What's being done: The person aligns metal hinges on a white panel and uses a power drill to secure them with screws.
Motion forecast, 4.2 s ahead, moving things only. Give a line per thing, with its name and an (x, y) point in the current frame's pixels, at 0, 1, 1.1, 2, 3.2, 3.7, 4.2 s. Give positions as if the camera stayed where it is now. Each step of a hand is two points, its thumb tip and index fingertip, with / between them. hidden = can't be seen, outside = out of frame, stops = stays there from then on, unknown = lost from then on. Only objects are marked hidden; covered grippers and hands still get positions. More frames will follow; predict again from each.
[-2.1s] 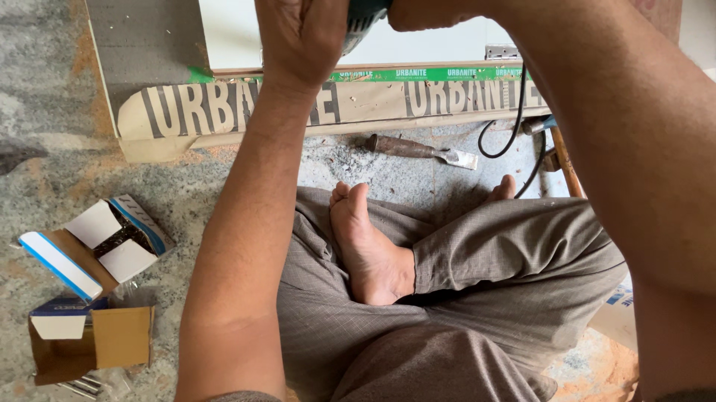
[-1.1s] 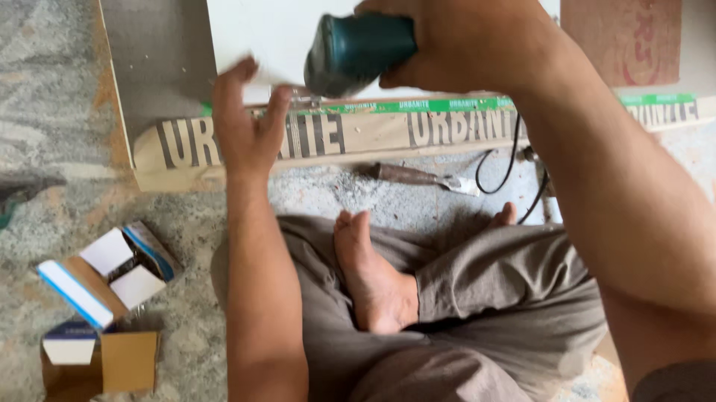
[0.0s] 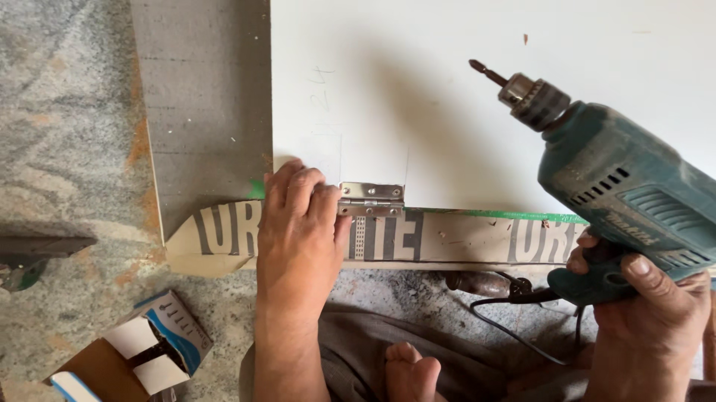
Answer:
teal power drill: (626, 190) (598, 191) (592, 190) (589, 183) (583, 170) (656, 240) outside
steel butt hinge: (371, 199) (373, 195) (373, 195) (373, 195) (355, 192) (287, 237) (287, 237)
left hand: (351, 219)/(333, 194) (359, 214)/(331, 174) (392, 217)/(355, 166) (329, 209)/(301, 175) (349, 223)/(344, 202) (124, 319)/(127, 316) (157, 256)/(149, 257)
right hand: (627, 260)/(631, 226) (597, 245)/(601, 221) (596, 243)/(602, 218) (590, 234)/(593, 213) (581, 220)/(585, 197) (609, 319)/(644, 282) outside

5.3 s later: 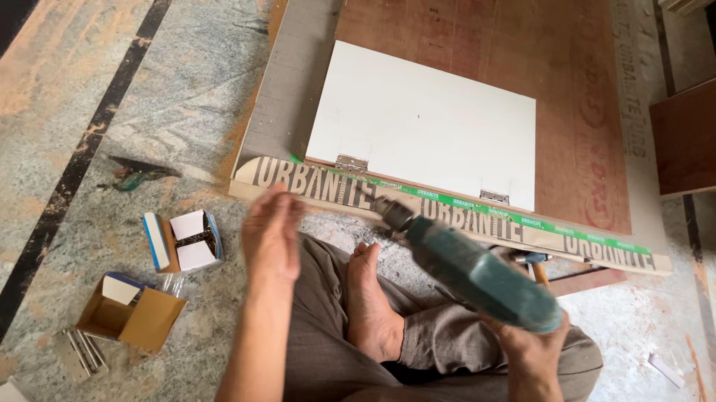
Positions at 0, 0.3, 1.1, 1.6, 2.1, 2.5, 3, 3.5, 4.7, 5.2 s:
teal power drill: (475, 274) (441, 278) (432, 248) (384, 137) (364, 116) (366, 118) (374, 118) (377, 125) (370, 128) (371, 125)
small dark screw: hidden (326, 207) (334, 203) (342, 162) (343, 164) (342, 165) hidden hidden hidden hidden
left hand: (286, 197)/(284, 189) (310, 202)/(313, 195) (326, 201)/(325, 195) (344, 162)/(344, 163) (341, 164)/(340, 165) (340, 164)/(340, 165) (370, 115)/(369, 93) (381, 108)/(387, 99) (371, 114)/(369, 121) (371, 111)/(373, 103)
right hand: (491, 317)/(504, 280) (462, 318)/(476, 278) (466, 286)/(474, 245) (408, 158)/(404, 119) (384, 133)/(372, 102) (386, 136)/(377, 103) (399, 132)/(390, 116) (404, 137)/(391, 119) (407, 136)/(410, 132) (404, 131)/(395, 123)

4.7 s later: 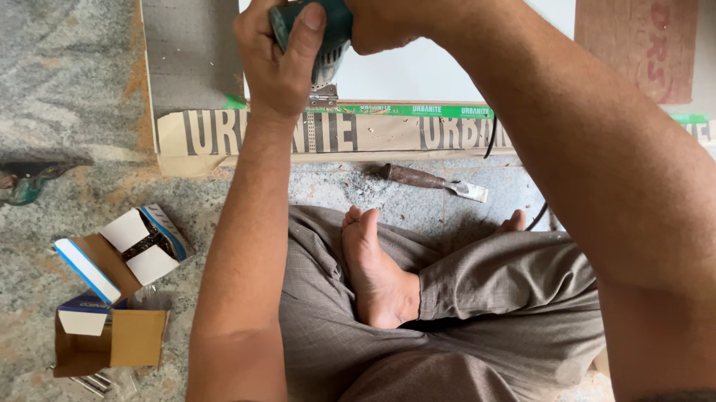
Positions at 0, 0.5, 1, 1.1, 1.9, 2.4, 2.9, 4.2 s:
teal power drill: (319, 36) (320, 29) (340, 46) (333, 30) (468, 106) (454, 95) (455, 84) (454, 80)
steel butt hinge: (323, 96) (323, 96) (322, 101) (322, 103) (320, 112) (318, 118) (323, 112) (320, 106)
left hand: (314, 23)/(314, 26) (311, 16)/outside (278, 120)/(275, 107) (287, 130)/(274, 103) (301, 122)/(276, 102) (300, 133)/(275, 111) (338, 131)/(304, 85) (318, 120)/(314, 114)
right hand: (383, 34)/(386, 26) (377, 25)/(360, 9) (364, 70)/(341, 13) (369, 54)/outside (504, 133)/(491, 132) (474, 112)/(466, 113) (466, 104)/(466, 100) (466, 97)/(463, 96)

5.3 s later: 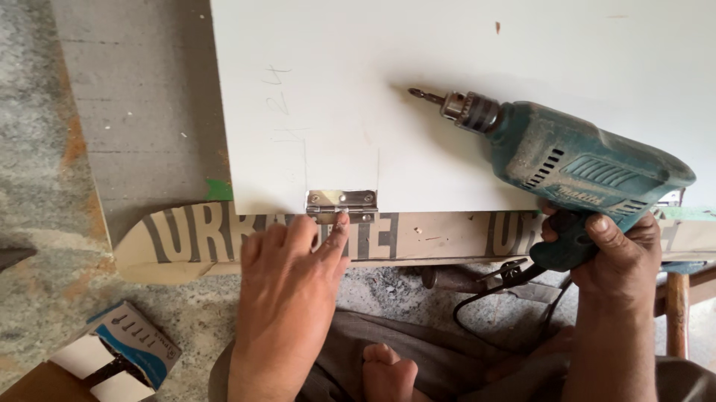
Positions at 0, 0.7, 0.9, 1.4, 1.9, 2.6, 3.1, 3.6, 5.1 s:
teal power drill: (582, 168) (545, 116) (515, 122) (562, 350) outside outside outside outside (263, 378)
steel butt hinge: (342, 205) (279, 234) stops
small dark screw: hidden hidden hidden hidden hidden (73, 257) (111, 335) outside (281, 124)
left hand: (340, 264)/(337, 223) (250, 193)/(238, 193) (151, 269)/(145, 280) (116, 270)/(88, 263) (122, 237)/(103, 236) (91, 250)/(79, 254) outside/(100, 400) outside (280, 130)/(286, 122)
right hand: (594, 218)/(589, 196) (551, 171)/(559, 137) (523, 177)/(525, 144) (555, 389)/(571, 371) outside outside outside outside outside/(282, 374)

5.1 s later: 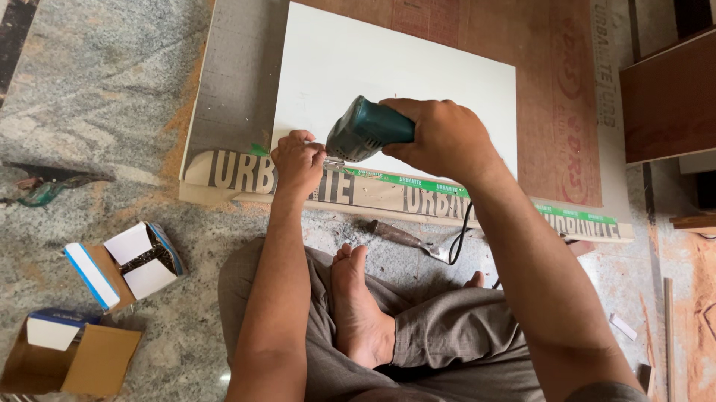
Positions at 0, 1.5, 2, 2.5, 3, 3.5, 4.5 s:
teal power drill: (367, 128) (376, 110) (372, 122) (390, 115) (552, 190) (593, 236) (546, 239)
left hand: (324, 155)/(325, 154) (379, 96)/(380, 97) (368, 108)/(367, 97) (325, 182)/(313, 168) (318, 162)/(273, 130) (298, 165)/(258, 136) (315, 173)/(296, 144)
right hand: (388, 153)/(379, 108) (399, 130)/(390, 110) (397, 142)/(386, 122) (415, 139)/(408, 102) (562, 225)/(596, 185) (588, 258)/(619, 246) (529, 286)/(563, 239)

